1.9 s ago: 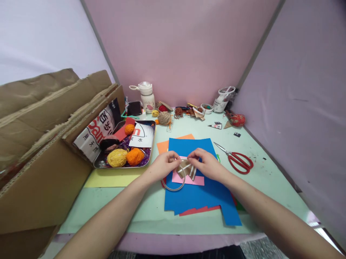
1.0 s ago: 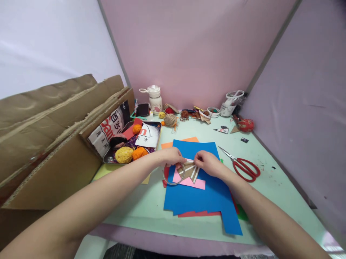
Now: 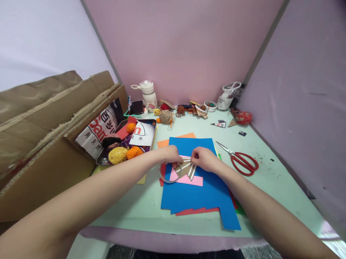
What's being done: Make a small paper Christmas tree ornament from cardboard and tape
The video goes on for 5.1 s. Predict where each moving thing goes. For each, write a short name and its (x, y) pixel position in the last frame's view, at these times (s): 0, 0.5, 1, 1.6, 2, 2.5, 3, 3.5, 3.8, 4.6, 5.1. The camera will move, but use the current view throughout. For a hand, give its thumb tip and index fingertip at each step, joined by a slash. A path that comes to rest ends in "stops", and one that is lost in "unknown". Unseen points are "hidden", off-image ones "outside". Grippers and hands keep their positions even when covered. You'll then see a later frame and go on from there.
red-handled scissors: (238, 158) (238, 158) (238, 158) (238, 158) (238, 158) (238, 158) (238, 158) (238, 158) (233, 153) (213, 169) (201, 171)
left hand: (183, 163)/(178, 165) (183, 162)/(178, 165) (182, 162)/(177, 165) (183, 163)/(178, 164) (182, 163)/(178, 164) (182, 162)/(177, 165) (177, 160)/(175, 161) stops
right hand: (194, 160)/(194, 161) (194, 160)/(194, 161) (193, 160)/(194, 161) (194, 160)/(196, 160) (199, 156)/(195, 156) (193, 168)/(191, 168) (189, 168)/(185, 164) (187, 167)/(182, 161) (231, 156)/(230, 151) (213, 176)/(214, 163) (200, 175)/(203, 170)

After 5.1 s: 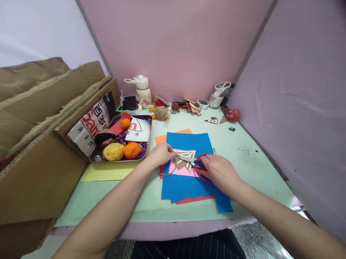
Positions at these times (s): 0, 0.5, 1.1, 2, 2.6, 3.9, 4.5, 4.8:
thin roll of double-sided tape: (167, 165) (166, 163) (170, 152) (171, 154) (175, 164) (169, 175) (168, 174) (168, 173)
red-handled scissors: (198, 163) (198, 163) (228, 150) (231, 152) stops
left hand: (176, 154)/(173, 159) (176, 154)/(173, 159) (176, 139)/(173, 141) (176, 140)/(174, 143) (185, 153)/(183, 155) (176, 163)/(173, 164) stops
right hand: (197, 167)/(200, 162) (199, 166)/(201, 163) (225, 151)/(224, 149) (187, 154)/(178, 150) (185, 151)/(187, 156) (183, 155)/(184, 157) stops

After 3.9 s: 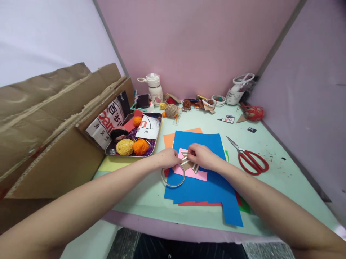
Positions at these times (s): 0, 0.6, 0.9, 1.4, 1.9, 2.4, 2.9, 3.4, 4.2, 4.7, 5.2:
red-handled scissors: (247, 157) (247, 157) (247, 157) (247, 157) (247, 157) (247, 157) (247, 157) (244, 155) (207, 165) (204, 169) (202, 167)
right hand: (190, 155)/(191, 157) (190, 156)/(191, 157) (190, 157)/(191, 156) (195, 155)/(189, 156) (191, 167)/(185, 161) (190, 167)/(183, 160) (198, 163)/(188, 154) (245, 156)/(251, 161) (211, 173)/(210, 162) (205, 172)/(208, 170) (205, 170)/(206, 169)

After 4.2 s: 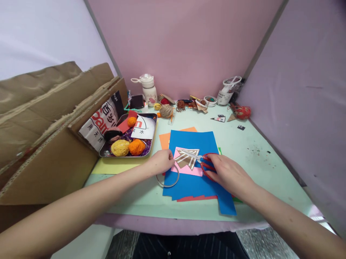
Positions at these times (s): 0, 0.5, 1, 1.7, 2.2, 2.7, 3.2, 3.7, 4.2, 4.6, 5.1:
thin roll of double-sided tape: (168, 174) (168, 174) (168, 175) (166, 172) (165, 174) (166, 176) (169, 179) (176, 173) (169, 177) stops
red-handled scissors: (203, 161) (200, 165) (198, 163) (231, 152) (235, 155) stops
left hand: (172, 161)/(171, 163) (173, 161)/(171, 163) (174, 160)/(172, 162) (172, 156)/(169, 157) (170, 157)/(166, 159) (170, 158)/(167, 160) (176, 162)/(174, 163) (187, 159)/(182, 162) (182, 161)/(177, 166) (180, 162)/(176, 167) (179, 165)/(177, 167)
right hand: (207, 169)/(205, 158) (201, 168)/(203, 166) (201, 166)/(202, 165) (235, 155)/(238, 153) (185, 155)/(186, 159) (180, 160)/(183, 160) (185, 155)/(185, 157) (193, 155)/(195, 159) (194, 155)/(194, 158) stops

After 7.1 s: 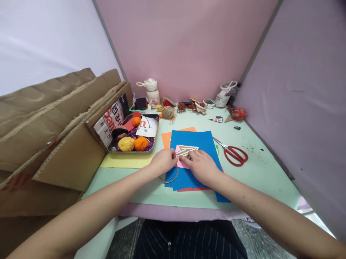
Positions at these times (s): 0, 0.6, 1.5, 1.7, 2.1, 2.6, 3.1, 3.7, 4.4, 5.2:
thin roll of double-sided tape: (168, 171) (169, 172) (170, 172) (170, 172) (169, 171) (168, 164) (165, 164) (166, 168) (169, 174) (169, 165)
red-handled scissors: (231, 152) (230, 150) (202, 166) (202, 165) (200, 165) (230, 152) (233, 153) stops
cardboard tree cutout: (185, 152) (189, 154) (189, 154) (189, 154) (189, 154) (189, 154) (185, 155) (183, 154) (193, 153) (186, 155)
left hand: (175, 159)/(175, 159) (177, 160)/(176, 161) (178, 160)/(176, 161) (177, 160)/(177, 161) (178, 159)/(176, 160) (172, 149)/(170, 151) (169, 148)/(167, 151) (172, 152)/(169, 154) (178, 159)/(176, 161) (176, 150)/(173, 152)
right hand: (190, 162)/(181, 155) (235, 154)/(238, 156) (204, 171)/(205, 166) (204, 170)/(204, 167) (204, 168)/(204, 166) (233, 156)/(238, 159) (186, 152)/(188, 156) (178, 165)/(184, 155) (195, 152)/(197, 148) (196, 156)/(193, 148)

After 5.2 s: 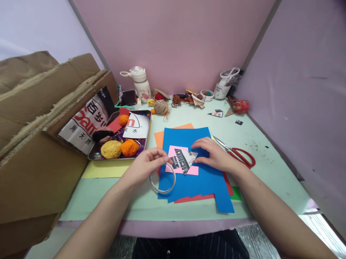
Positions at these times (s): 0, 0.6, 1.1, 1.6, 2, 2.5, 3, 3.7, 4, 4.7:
thin roll of double-sided tape: (163, 178) (178, 172) (181, 170) (173, 178) (173, 178) (173, 178) (173, 178) (174, 178) (174, 179) (169, 183)
left hand: (170, 157)/(167, 160) (188, 158)/(185, 160) (191, 156)/(187, 158) (181, 162)/(176, 164) (182, 164)/(177, 164) (182, 165)/(178, 164) (183, 166)/(179, 165) (183, 167)/(181, 168) (184, 167)/(181, 169) (175, 166)/(173, 169)
right hand: (194, 160)/(191, 150) (194, 156)/(193, 154) (195, 153)/(195, 157) (197, 154)/(198, 158) (197, 156)/(200, 159) (198, 156)/(201, 159) (198, 157)/(201, 159) (204, 162)/(196, 160) (198, 168)/(190, 163) (194, 174)/(183, 164)

